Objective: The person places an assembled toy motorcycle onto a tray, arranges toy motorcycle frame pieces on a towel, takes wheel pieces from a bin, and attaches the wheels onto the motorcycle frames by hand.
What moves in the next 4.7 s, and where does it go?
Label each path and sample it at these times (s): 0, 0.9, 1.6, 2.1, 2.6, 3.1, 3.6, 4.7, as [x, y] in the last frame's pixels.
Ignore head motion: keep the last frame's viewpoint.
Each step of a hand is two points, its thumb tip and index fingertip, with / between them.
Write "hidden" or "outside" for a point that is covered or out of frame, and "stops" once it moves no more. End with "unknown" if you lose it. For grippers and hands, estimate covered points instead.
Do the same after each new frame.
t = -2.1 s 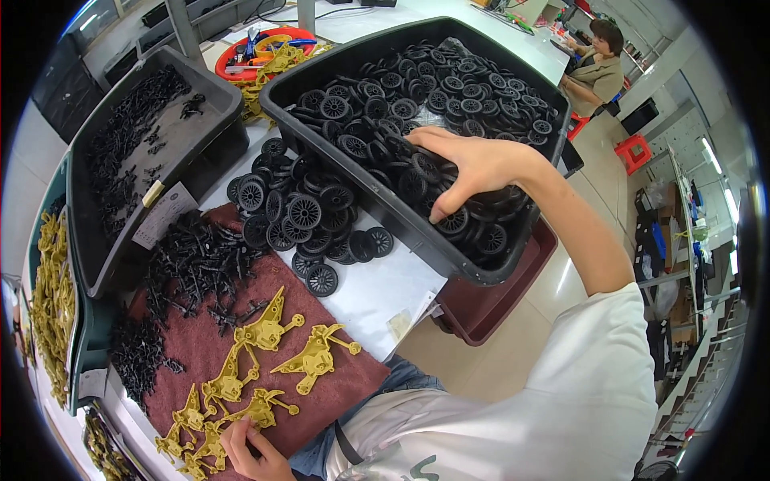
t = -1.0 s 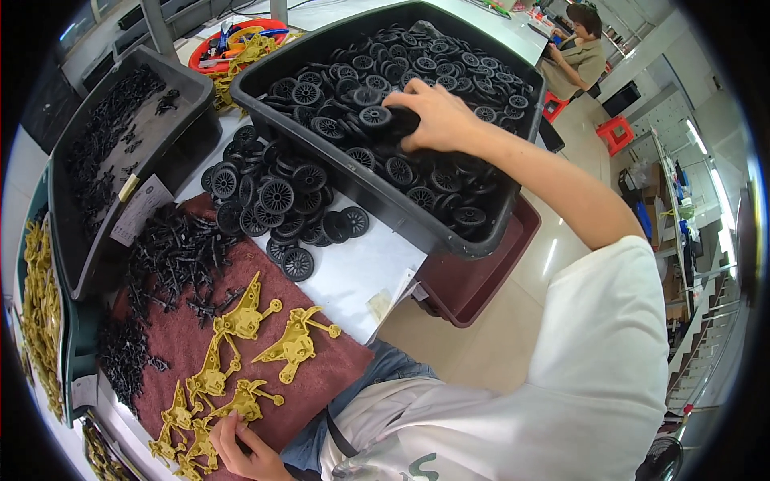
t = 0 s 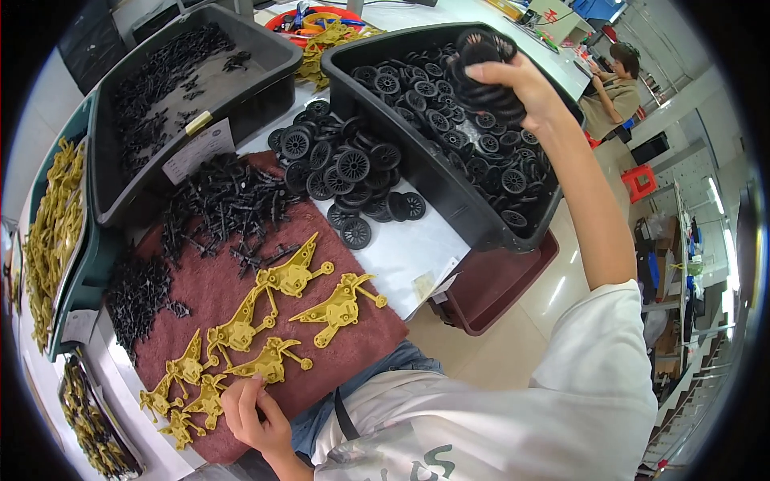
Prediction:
handful of black toy wheels: [484, 75] [317, 154] hidden hidden hidden hidden hidden hidden
left hand: [254, 393]/[254, 379] [262, 389]/[258, 378] [243, 395]/[240, 380] [275, 170]/[277, 162] [268, 190]/[263, 180] [228, 214]/[218, 203] [274, 226]/[273, 201] [256, 396]/[248, 386]
right hand: [469, 73]/[464, 61] [338, 172]/[295, 149] [288, 156]/[275, 150] [288, 142]/[282, 133] [312, 125]/[301, 132] [248, 182]/[231, 176] [291, 161]/[283, 162] [476, 187]/[443, 119]

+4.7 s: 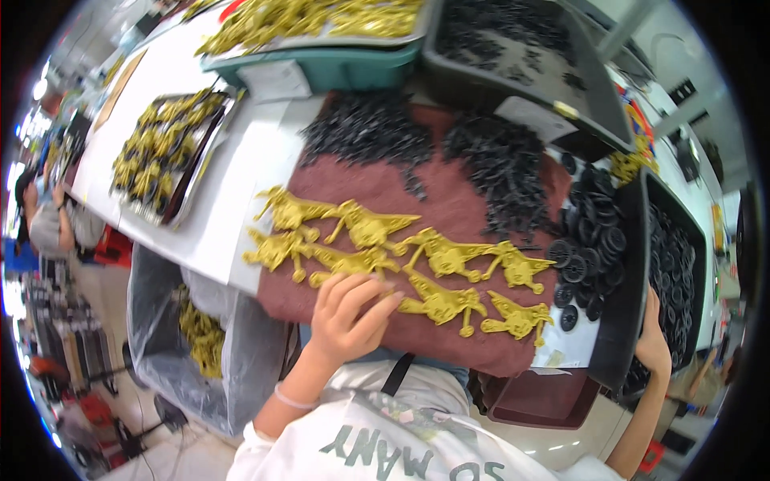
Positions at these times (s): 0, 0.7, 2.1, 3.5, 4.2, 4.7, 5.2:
handful of black toy wheels: hidden hidden hidden [664, 274] [598, 213] hidden hidden
left hand: [380, 302]/[395, 293] [395, 305]/[402, 300] [341, 293]/[355, 291] [349, 283]/[364, 280] [343, 281]/[356, 278] stops
right hand: [618, 337]/[646, 278] [632, 331]/[645, 289] [633, 335]/[644, 302] [660, 266]/[665, 264] [598, 220]/[602, 197] [641, 326]/[649, 310] [607, 378]/[639, 312]

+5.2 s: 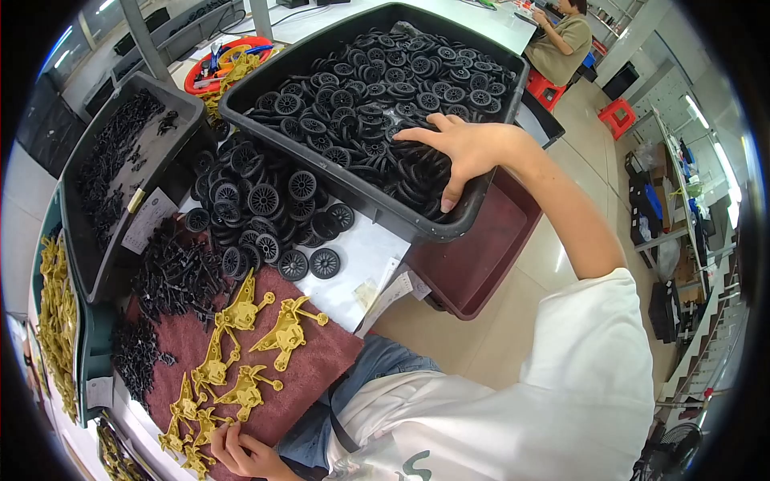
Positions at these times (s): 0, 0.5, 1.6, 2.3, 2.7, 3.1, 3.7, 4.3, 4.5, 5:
handful of black toy wheels: [423, 166] [424, 164] [416, 146] [422, 120] [270, 131] [231, 181] [222, 190] [221, 186] hidden hidden
black spoked toy wheel: hidden hidden hidden hidden hidden hidden hidden hidden [234, 177] [259, 168]
left hand: [233, 437]/[233, 427] [233, 437]/[233, 428] [230, 440]/[229, 430] [233, 439]/[233, 429] [239, 437]/[238, 427] [247, 437]/[245, 427] [249, 435]/[246, 426] [182, 331]/[173, 314] [219, 232]/[201, 210] [201, 232]/[186, 207]
right hand: [457, 205]/[401, 134] [459, 202]/[396, 138] [441, 164]/[395, 129] [428, 135]/[385, 95] [270, 159]/[225, 121] [223, 198]/[204, 158] [223, 203]/[198, 166] [246, 183]/[220, 172] [243, 179]/[218, 172] [256, 179]/[243, 169]

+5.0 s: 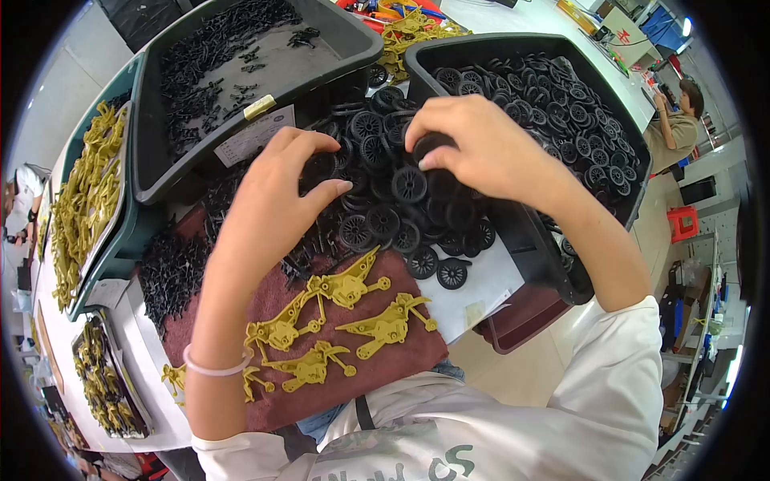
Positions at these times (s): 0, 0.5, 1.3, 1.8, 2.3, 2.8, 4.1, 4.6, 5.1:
black spoked toy wheel: [318, 171] [186, 225] hidden hidden hidden hidden hidden [333, 385] [360, 357]
black spoked toy wheel: [433, 149] [436, 114] hidden hidden hidden hidden hidden hidden hidden
black spoked toy wheel: [451, 273] [451, 273] [451, 273] [451, 273] [451, 273] [451, 273] [455, 304] [505, 301] [485, 295]
left hand: [333, 184]/[324, 147] [206, 253]/[185, 202] [338, 399]/[321, 402] [343, 405]/[322, 403] [339, 403]/[320, 401] [336, 400]/[317, 396] [340, 397]/[316, 398] [365, 394]/[327, 372] [374, 368]/[359, 340]
right hand: [424, 158]/[414, 141] [429, 131]/[420, 111] [402, 18]/[407, 18] [392, 49]/[382, 52] [397, 85]/[376, 65] [400, 82]/[387, 74] [465, 302]/[454, 297] [490, 309]/[490, 284] [474, 303]/[488, 278]

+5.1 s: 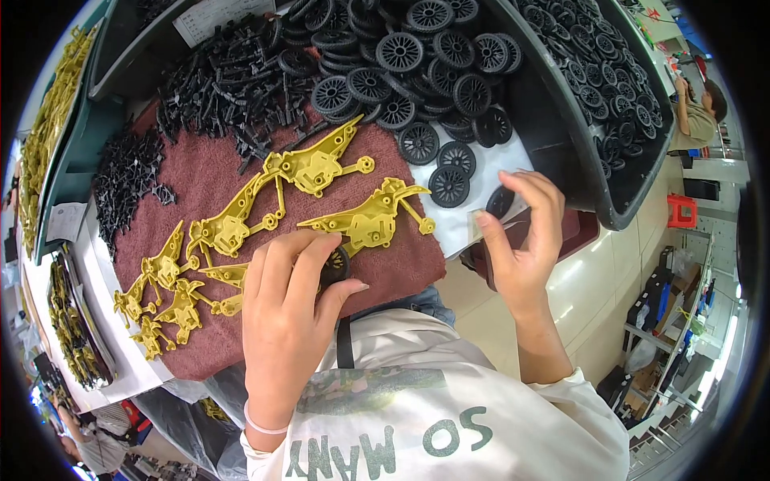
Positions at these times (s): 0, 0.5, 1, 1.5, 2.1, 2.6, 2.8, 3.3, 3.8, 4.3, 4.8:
black spoked toy wheel: [499, 202] [466, 218] [426, 227] [425, 233] stops
black spoked toy wheel: [417, 143] [417, 143] [417, 143] [426, 140] [425, 151] [246, 311] [245, 309] [224, 333] [238, 312] stops
black spoked toy wheel: [449, 185] [449, 185] [449, 185] [450, 185] [479, 180] [348, 282] [319, 295] [311, 291] [310, 288] [312, 288] [296, 292]
left hand: [350, 285]/[331, 241] [354, 283]/[335, 240] [355, 277]/[336, 240] [412, 170]/[432, 140] [421, 164]/[453, 134] [260, 330]/[263, 306] [259, 326]/[259, 301] [235, 342]/[218, 323] [251, 323]/[236, 304] [202, 324]/[182, 307] [177, 278]/[162, 247]
right hand: [483, 213]/[506, 180] [452, 247]/[465, 202] [421, 253]/[426, 217] [489, 202]/[456, 168] [485, 207]/[474, 169] [355, 318]/[329, 270] [334, 323]/[293, 287] [327, 310]/[305, 283] [327, 307]/[305, 279] [330, 310]/[303, 283] [425, 129]/[390, 87]

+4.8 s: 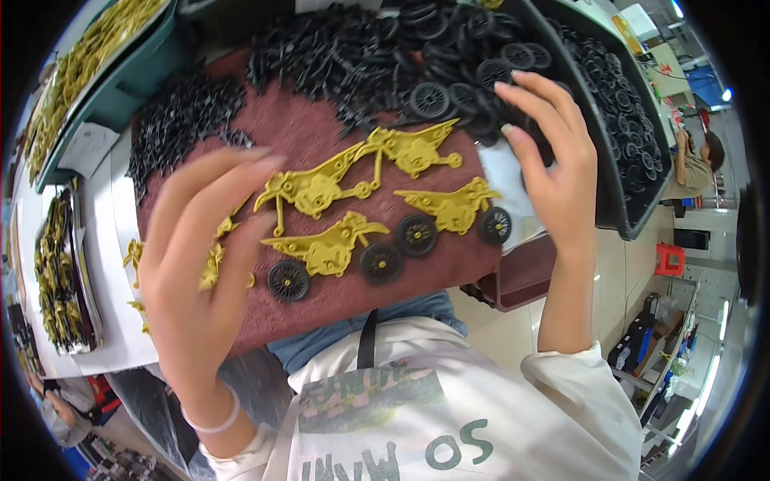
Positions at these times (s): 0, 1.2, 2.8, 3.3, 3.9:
black spoked toy wheel: hidden [150, 329] [204, 313] [208, 316] [197, 318]
black spoked toy wheel: hidden [464, 237] [212, 323] [186, 318] [189, 316]
left hand: [261, 217]/[264, 172] [153, 344]/[132, 314] [222, 323]/[195, 300] [222, 327]/[200, 304] [209, 329]/[190, 307]
right hand: [508, 140]/[496, 101] [471, 217]/[461, 192] [306, 307]/[269, 282] [284, 303]/[250, 274] [285, 322]/[257, 287]

